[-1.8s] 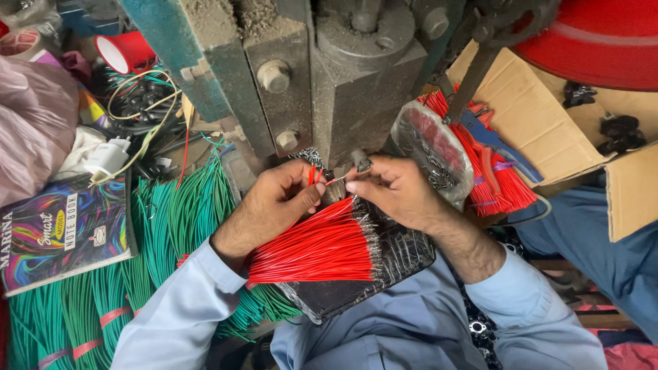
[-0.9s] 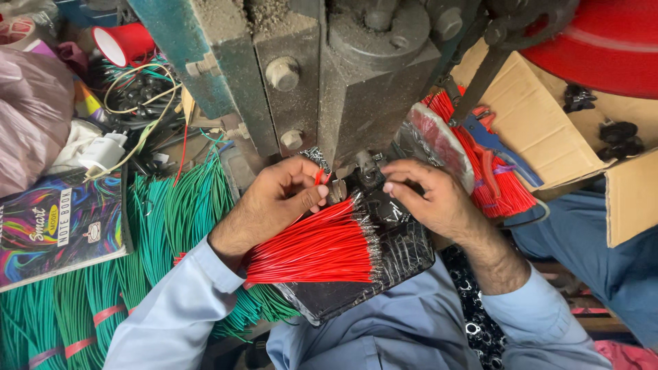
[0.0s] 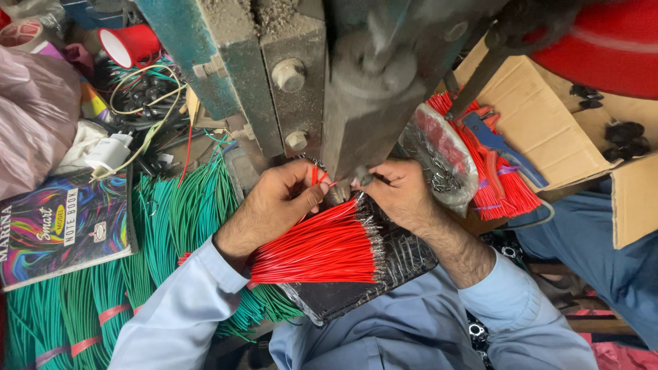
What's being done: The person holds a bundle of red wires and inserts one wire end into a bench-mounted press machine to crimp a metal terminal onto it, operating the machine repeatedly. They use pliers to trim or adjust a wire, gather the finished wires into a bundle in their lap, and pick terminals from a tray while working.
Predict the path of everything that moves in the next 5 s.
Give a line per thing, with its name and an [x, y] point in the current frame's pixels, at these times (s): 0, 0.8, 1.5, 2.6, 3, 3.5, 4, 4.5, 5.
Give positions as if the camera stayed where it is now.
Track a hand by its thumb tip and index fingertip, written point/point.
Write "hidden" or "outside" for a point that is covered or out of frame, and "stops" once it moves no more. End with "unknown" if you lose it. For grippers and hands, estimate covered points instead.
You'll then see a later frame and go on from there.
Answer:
right hand: [357, 182]/[355, 177] [402, 207]/[398, 199] [403, 195]/[398, 188] [361, 182]/[359, 178] [362, 182]/[359, 177] [363, 179]/[359, 174] [356, 178]/[355, 181] stops

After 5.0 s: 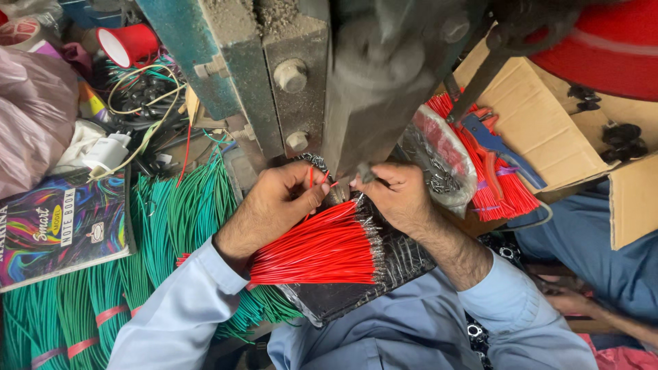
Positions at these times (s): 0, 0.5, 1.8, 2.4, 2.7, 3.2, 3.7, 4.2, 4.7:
left hand: [324, 191]/[322, 195] [330, 200]/[330, 201] [327, 190]/[329, 191] [327, 190]/[328, 192] [334, 206]/[330, 201] [328, 197]/[325, 187] [327, 190]/[327, 191] [327, 190]/[327, 192] [330, 212]/[326, 204]
right hand: [355, 182]/[356, 182] [399, 193]/[392, 187] [356, 182]/[360, 184] [359, 190]/[354, 181] [394, 223]/[389, 213] [383, 179]/[377, 176] [357, 184]/[358, 185] [357, 182]/[359, 181] [405, 188]/[399, 183]

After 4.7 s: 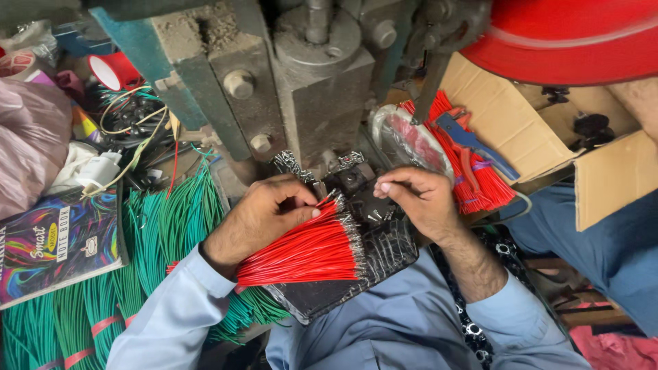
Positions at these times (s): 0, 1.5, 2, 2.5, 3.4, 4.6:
red wire bundle with metal terminals: [296, 253] outside [195, 369] hidden hidden hidden
left hand: [313, 214]/[309, 207] outside [205, 365]/[177, 364] [252, 355]/[242, 344] [243, 340]/[240, 333] outside
right hand: [387, 187]/[381, 183] [411, 164]/[410, 162] [402, 156]/[396, 160] [417, 155]/[407, 156] [440, 184]/[439, 177] [451, 182]/[448, 179]

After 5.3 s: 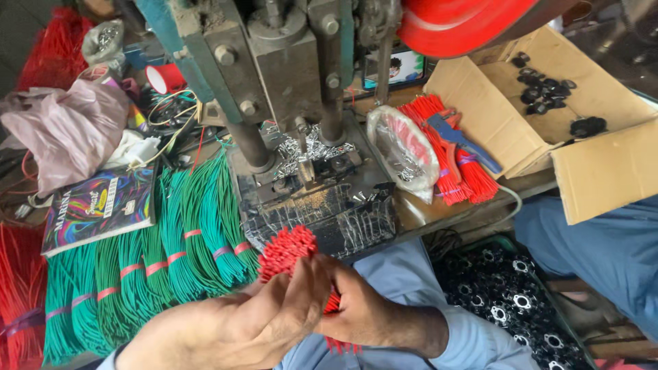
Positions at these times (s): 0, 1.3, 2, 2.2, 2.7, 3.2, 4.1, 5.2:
red wire bundle with plain ends: [303, 280] [367, 306] [354, 276] [367, 307] [349, 278] [363, 286] stops
left hand: [262, 284]/[301, 270] [389, 316]/[390, 290] [376, 266]/[361, 250] [381, 310]/[378, 272] [381, 280]/[348, 238] [384, 328]/[374, 248] [386, 281]/[367, 250] [374, 275]/[366, 255]
right hand: [296, 331]/[294, 270] [360, 332]/[340, 302] [355, 302]/[347, 284] [394, 354]/[378, 349] [351, 305]/[344, 274] [358, 314]/[348, 283] [349, 293]/[351, 273] [360, 316]/[347, 288]

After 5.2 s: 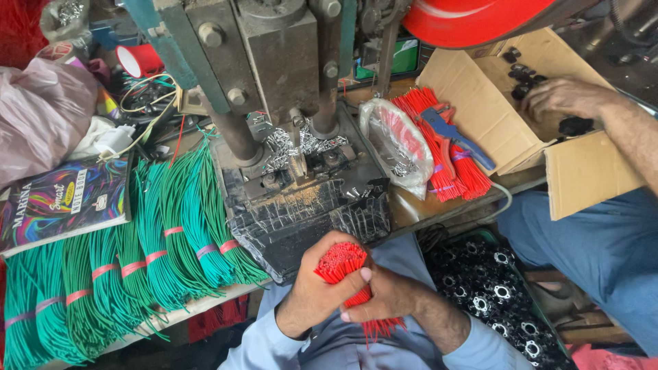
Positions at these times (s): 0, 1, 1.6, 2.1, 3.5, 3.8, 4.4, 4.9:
red wire bundle with plain ends: [353, 280] [346, 284] [344, 287] [345, 281] [342, 285] [340, 287] [343, 283] [348, 283]
left hand: [367, 274]/[359, 254] [371, 293]/[369, 267] [365, 296]/[366, 273] [359, 296]/[366, 268] [361, 297]/[363, 264] [359, 298]/[363, 268] [358, 297]/[360, 269] [363, 296]/[362, 262]
right hand: [351, 314]/[337, 285] [364, 282]/[360, 256] [360, 292]/[351, 264] [352, 290]/[348, 274] [355, 296]/[355, 277] [349, 294]/[352, 279] [349, 289]/[339, 285] [348, 296]/[332, 288]

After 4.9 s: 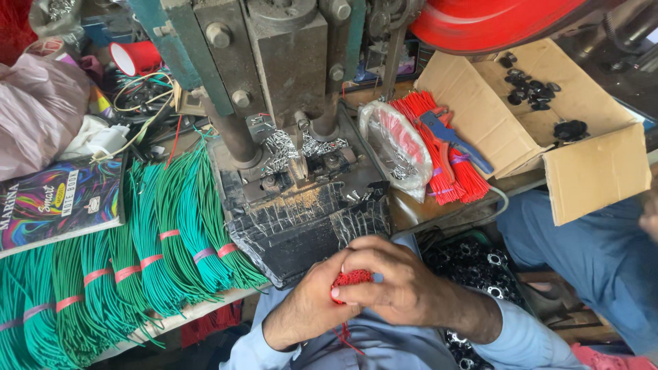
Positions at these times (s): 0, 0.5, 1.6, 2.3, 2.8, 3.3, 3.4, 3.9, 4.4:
red wire bundle with plain ends: [349, 287] [352, 285] [356, 290] [399, 253] [423, 235] [429, 227] [427, 229] [430, 268] [445, 345]
left hand: [363, 300]/[362, 265] [363, 297]/[362, 261] [370, 293]/[370, 258] [416, 258]/[408, 231] [441, 230]/[426, 209] [448, 222]/[433, 203] [448, 224]/[433, 205] [458, 273]/[456, 244] [472, 365]/[496, 344]
right hand: [349, 300]/[334, 293] [344, 307]/[338, 293] [349, 305]/[349, 297] [401, 292]/[426, 259] [432, 258]/[448, 247] [440, 253]/[445, 247] [437, 254]/[442, 249] [423, 294]/[413, 235] [413, 336]/[373, 295]

